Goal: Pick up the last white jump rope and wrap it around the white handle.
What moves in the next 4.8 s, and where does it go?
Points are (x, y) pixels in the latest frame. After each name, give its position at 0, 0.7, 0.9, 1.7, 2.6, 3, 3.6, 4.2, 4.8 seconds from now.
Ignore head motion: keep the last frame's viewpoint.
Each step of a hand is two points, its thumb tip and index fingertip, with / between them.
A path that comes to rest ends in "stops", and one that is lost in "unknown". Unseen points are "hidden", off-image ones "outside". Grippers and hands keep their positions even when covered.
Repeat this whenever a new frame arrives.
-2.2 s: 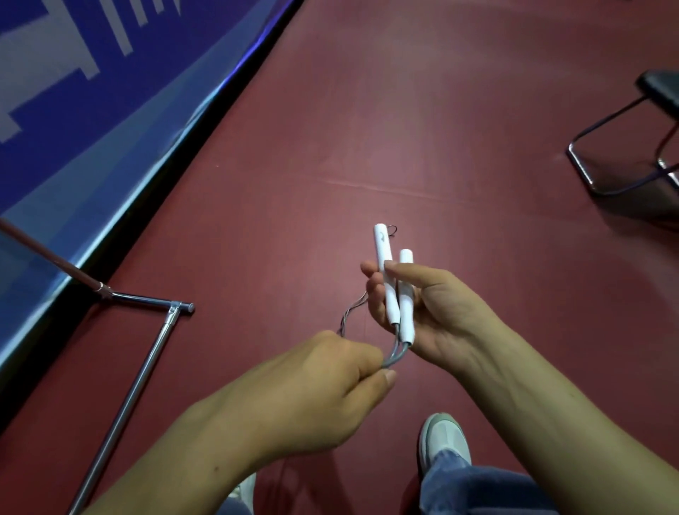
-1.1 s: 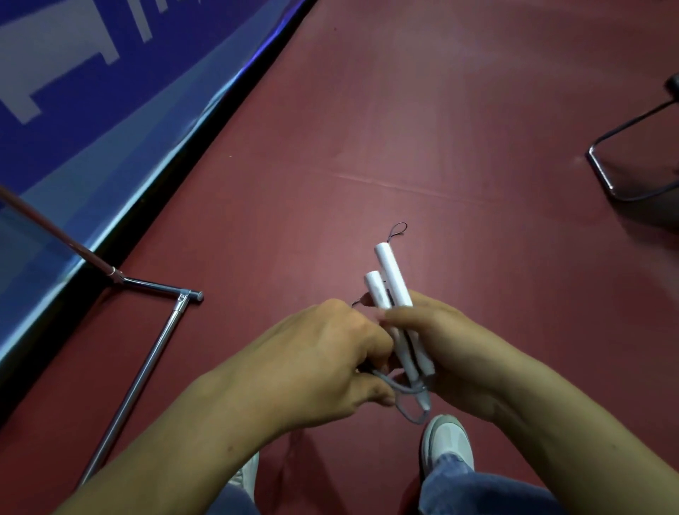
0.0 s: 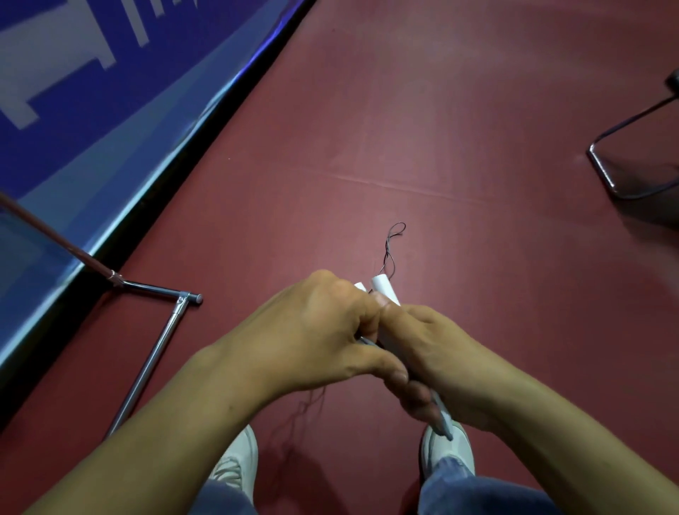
gray jump rope with white handles: (393, 324) (414, 351) (401, 355) (403, 314) (360, 405) (370, 382) (379, 374) (402, 315) (403, 316)
left hand: (410, 373)/(360, 348) (384, 337)/(336, 311) (369, 320)/(357, 315) (362, 348)/(343, 355) (372, 377)/(373, 352) (393, 345)/(370, 362) (385, 346)/(380, 362) (386, 329)/(378, 345) (387, 321)/(363, 356)
right hand: (371, 290)/(380, 365) (387, 338)/(363, 371) (390, 351)/(369, 387) (395, 330)/(416, 350) (352, 423)/(360, 404) (366, 403)/(379, 396) (380, 389)/(396, 377) (388, 334)/(391, 324) (387, 325)/(405, 340)

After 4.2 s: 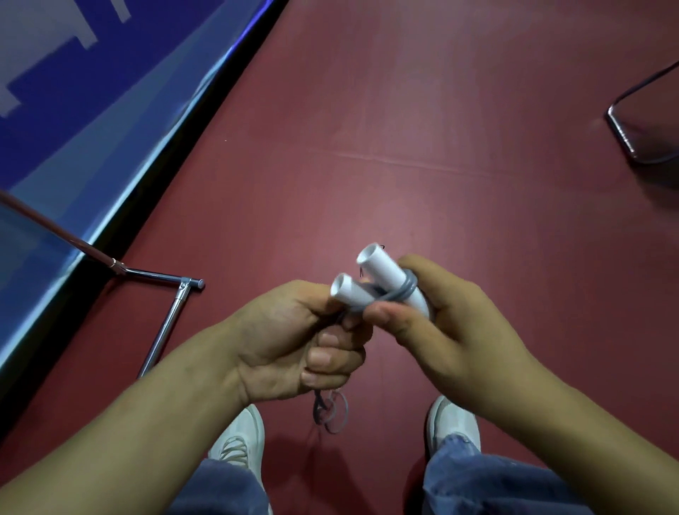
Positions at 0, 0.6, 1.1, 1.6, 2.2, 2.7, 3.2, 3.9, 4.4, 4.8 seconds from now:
gray jump rope with white handles: (386, 291) (392, 292) (367, 330) (333, 372) (327, 391) (369, 333) (391, 281) (362, 350) (373, 355) (382, 352)
left hand: (369, 306)/(360, 323) (375, 298)/(349, 335) (353, 319)/(339, 332) (381, 330)/(357, 324) (393, 325)/(380, 317) (365, 345)/(379, 343) (390, 341)/(400, 223) (371, 389)/(375, 327) (370, 385)/(392, 325) (416, 406)/(412, 330)
right hand: (368, 311)/(375, 301) (374, 302)/(396, 317) (366, 327)/(383, 357) (313, 375)/(336, 427) (310, 398)/(354, 429) (356, 360)/(397, 390) (387, 292)/(408, 323) (360, 371)/(392, 405) (370, 391)/(408, 411) (369, 395)/(418, 406)

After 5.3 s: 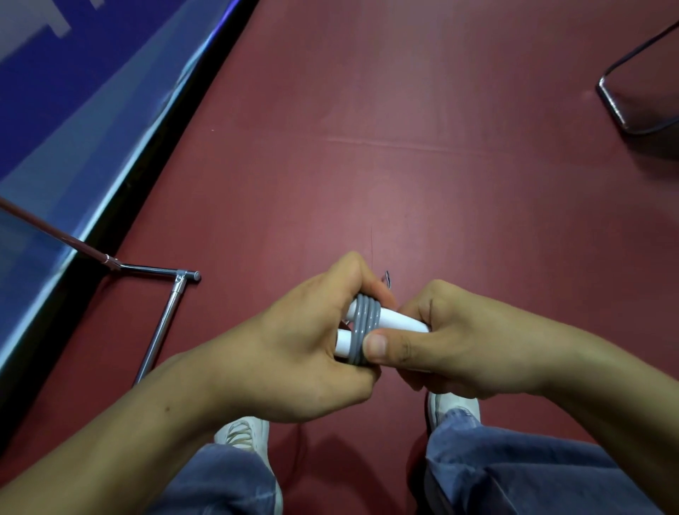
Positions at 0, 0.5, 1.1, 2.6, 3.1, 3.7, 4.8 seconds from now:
gray jump rope with white handles: (366, 327) (364, 328) (353, 302) (360, 302) (344, 364) (365, 331) (417, 220)
left hand: (369, 357)/(383, 302) (358, 351)/(376, 305) (362, 336)/(375, 281) (337, 285)/(312, 312) (362, 333)/(364, 315) (389, 283)/(352, 318) (375, 250)/(372, 263)
right hand: (362, 349)/(420, 384) (368, 341)/(397, 366) (359, 331)/(397, 345) (352, 319)/(406, 325) (348, 383)/(411, 374) (365, 364)/(428, 358) (425, 213)/(416, 250)

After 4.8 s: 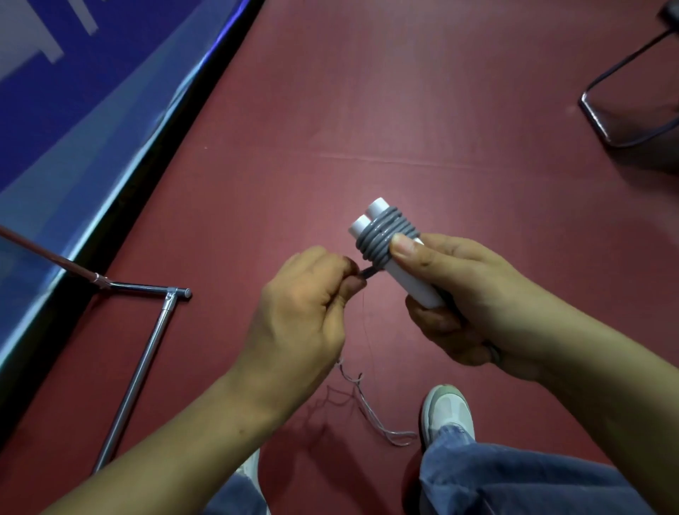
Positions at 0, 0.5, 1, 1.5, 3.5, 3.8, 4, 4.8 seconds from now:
gray jump rope with white handles: (390, 242) (384, 203) (378, 204) (377, 257) (329, 299) (343, 270) (373, 235) (363, 229)
left hand: (352, 272)/(350, 284) (324, 236)/(339, 231) (361, 240)/(368, 266) (375, 274)/(355, 272) unknown
right hand: (395, 237)/(388, 273) (386, 199)/(376, 227) (373, 219)/(388, 238) (367, 274)/(395, 303) (348, 325)/(355, 280) (354, 290)/(379, 299) (385, 257)/(394, 248) (373, 249)/(377, 267)

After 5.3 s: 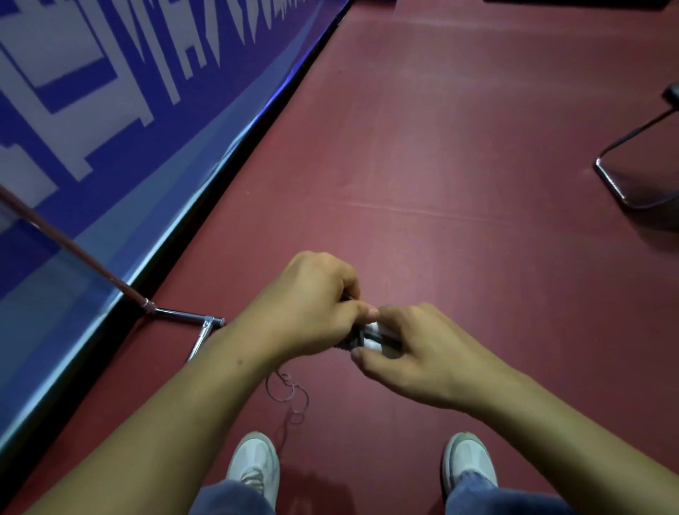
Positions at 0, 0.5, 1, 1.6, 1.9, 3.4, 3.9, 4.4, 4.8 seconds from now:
gray jump rope with white handles: (368, 337) (348, 369) (351, 378) (398, 301) (386, 319) (384, 349) (387, 326) (388, 304) (398, 295)
left hand: (377, 305)/(352, 309) (352, 320)/(388, 315) (392, 330)/(383, 326) (421, 355)/(429, 331) (427, 366)/(401, 242) (408, 399)/(405, 324) unknown
right hand: (359, 349)/(390, 347) (355, 362)/(393, 387) (361, 383)/(394, 400) (417, 320)/(436, 336) (411, 336)/(421, 352) (402, 344)/(430, 380) (402, 329)/(433, 360) (407, 326)/(430, 342) (415, 312)/(444, 329)

